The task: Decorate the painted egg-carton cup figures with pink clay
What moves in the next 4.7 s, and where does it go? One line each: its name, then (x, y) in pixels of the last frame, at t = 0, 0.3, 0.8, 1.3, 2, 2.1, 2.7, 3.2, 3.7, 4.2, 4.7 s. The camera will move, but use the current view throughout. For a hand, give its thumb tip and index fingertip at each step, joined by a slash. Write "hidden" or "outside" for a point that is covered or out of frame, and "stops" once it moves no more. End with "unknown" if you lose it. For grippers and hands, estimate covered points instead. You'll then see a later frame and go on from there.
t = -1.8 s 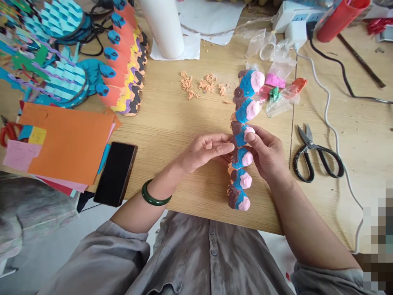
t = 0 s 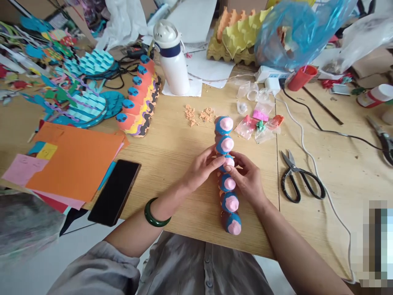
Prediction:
blue and pink egg-carton strip: (227, 173) (221, 174) (226, 177) (229, 181) (228, 188) (227, 189) (226, 185) (237, 186) (232, 187) (230, 185) (226, 177)
left hand: (227, 157)/(228, 149) (216, 148)/(220, 147) (224, 158)/(219, 137) (212, 146)/(220, 140) (205, 140)/(211, 145) (201, 138)/(207, 142) (201, 140)/(205, 147) (202, 139)/(206, 140) (201, 138)/(202, 146) (200, 136)/(206, 142) (199, 135)/(207, 138)
right hand: (224, 165)/(226, 153) (230, 161)/(223, 155) (234, 158)/(227, 150) (231, 160)/(223, 155) (224, 166)/(216, 164) (224, 167)/(216, 165) (219, 169)/(219, 160) (229, 160)/(224, 167) (224, 164)/(220, 169) (224, 163)/(219, 165) (223, 163)/(220, 154)

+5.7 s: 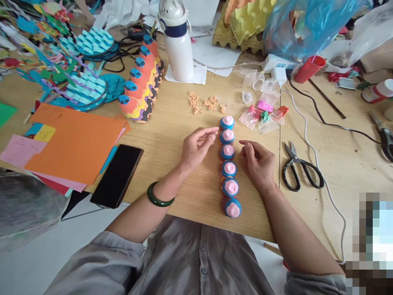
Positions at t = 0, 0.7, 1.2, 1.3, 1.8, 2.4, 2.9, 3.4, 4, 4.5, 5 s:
blue and pink egg-carton strip: (228, 161) (228, 159) (236, 151) (236, 152) (235, 152) (235, 152) (233, 150) (234, 150) (240, 145) (230, 145) (223, 147)
left hand: (216, 135)/(220, 130) (215, 152)/(221, 145) (233, 136)/(233, 143) (234, 138)/(233, 144) (228, 136)/(234, 143) (230, 139)/(231, 149) (231, 138)/(231, 145) (234, 143)/(232, 142) (237, 155)/(238, 140) (234, 143)/(235, 136) (230, 147)/(218, 125)
right hand: (246, 142)/(238, 143) (228, 154)/(226, 145) (241, 146)/(241, 136) (241, 146)/(241, 136) (238, 147)/(239, 137) (238, 147)/(240, 138) (237, 147)/(238, 134) (238, 146)/(233, 136) (243, 144)/(239, 132) (234, 148)/(236, 131) (233, 150)/(231, 137)

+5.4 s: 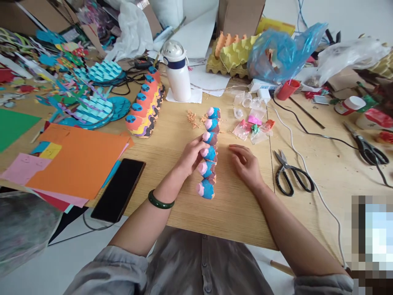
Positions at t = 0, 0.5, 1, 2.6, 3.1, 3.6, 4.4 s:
blue and pink egg-carton strip: (209, 146) (201, 140) (194, 134) hidden (206, 144) (221, 164) (218, 167)
left hand: (211, 145)/(212, 140) (200, 137)/(209, 134) (190, 129)/(202, 127) unknown
right hand: (232, 155)/(227, 149) (219, 140)/(215, 131) (215, 189)/(201, 169) (238, 229)/(220, 210) (230, 155)/(221, 139) (257, 142)/(251, 139) (276, 132)/(261, 127)

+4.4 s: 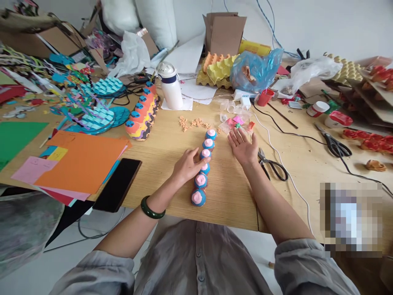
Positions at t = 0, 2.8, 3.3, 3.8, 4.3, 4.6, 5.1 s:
blue and pink egg-carton strip: (204, 161) (199, 178) (199, 178) (203, 161) stops
small clear bag with whitish contents: (223, 117) (223, 117) (223, 117) (223, 117) (223, 117) (222, 116) (225, 125)
left hand: (208, 158)/(201, 150) outside (231, 144)/(236, 134) (211, 137)/(209, 123) (207, 135)/(207, 126) (208, 136)/(208, 128) (208, 137)/(209, 130)
right hand: (253, 131)/(240, 128) (263, 262)/(255, 256) (280, 210)/(269, 203) (235, 147)/(231, 147) (229, 119)/(228, 116) (225, 117)/(223, 113) (227, 122)/(230, 122)

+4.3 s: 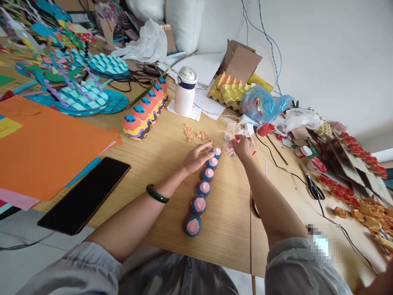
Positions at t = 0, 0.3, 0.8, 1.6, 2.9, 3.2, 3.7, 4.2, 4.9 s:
small clear bag with whitish contents: (228, 136) (227, 136) (230, 147) (222, 166) (221, 163) stops
bag of green clay: (241, 152) (241, 152) (241, 152) (241, 152) (250, 150) (249, 149) (247, 141) stops
bag of bright pink clay: (241, 143) (241, 143) (241, 143) (241, 143) (241, 143) (241, 143) (239, 142) (240, 148) (232, 157)
left hand: (214, 153)/(214, 143) (214, 154)/(214, 145) (214, 156)/(215, 148) (219, 166)/(225, 155) (217, 162)/(218, 159) stops
right hand: (234, 141)/(233, 137) (230, 138)/(228, 133) (232, 144)/(235, 144) (224, 170)/(226, 165) (247, 152)/(251, 150) (245, 153)/(251, 145) (243, 145)/(244, 143) (244, 147)/(245, 136) (244, 146)/(240, 135)

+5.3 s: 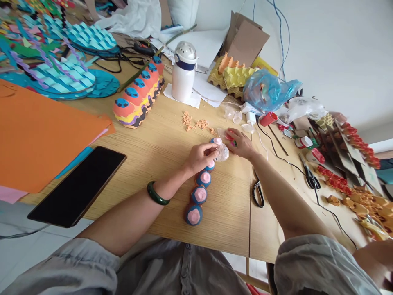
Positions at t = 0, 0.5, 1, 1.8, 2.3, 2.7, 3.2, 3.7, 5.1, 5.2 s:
small clear bag with whitish contents: (222, 152) (222, 152) (223, 152) (222, 152) (223, 154) (224, 155) (228, 163) stops
bag of green clay: (235, 143) hidden hidden hidden hidden hidden (257, 144) stops
bag of bright pink clay: (233, 148) (232, 148) (238, 150) (247, 151) stops
bag of red clay: (228, 136) (230, 138) hidden hidden hidden (247, 141) stops
empty clear plastic bag: (247, 128) (247, 128) (245, 120) (242, 113) (241, 115) (247, 130) stops
left hand: (219, 152)/(221, 150) (218, 152)/(221, 150) (219, 152)/(221, 150) (219, 152)/(221, 150) (219, 153)/(222, 151) (221, 155)/(223, 153) (226, 158)/(226, 162) (229, 166)/(232, 167) (229, 167)/(228, 169) (229, 168)/(228, 171)
right hand: (227, 145)/(224, 131) (234, 129)/(232, 135) unknown

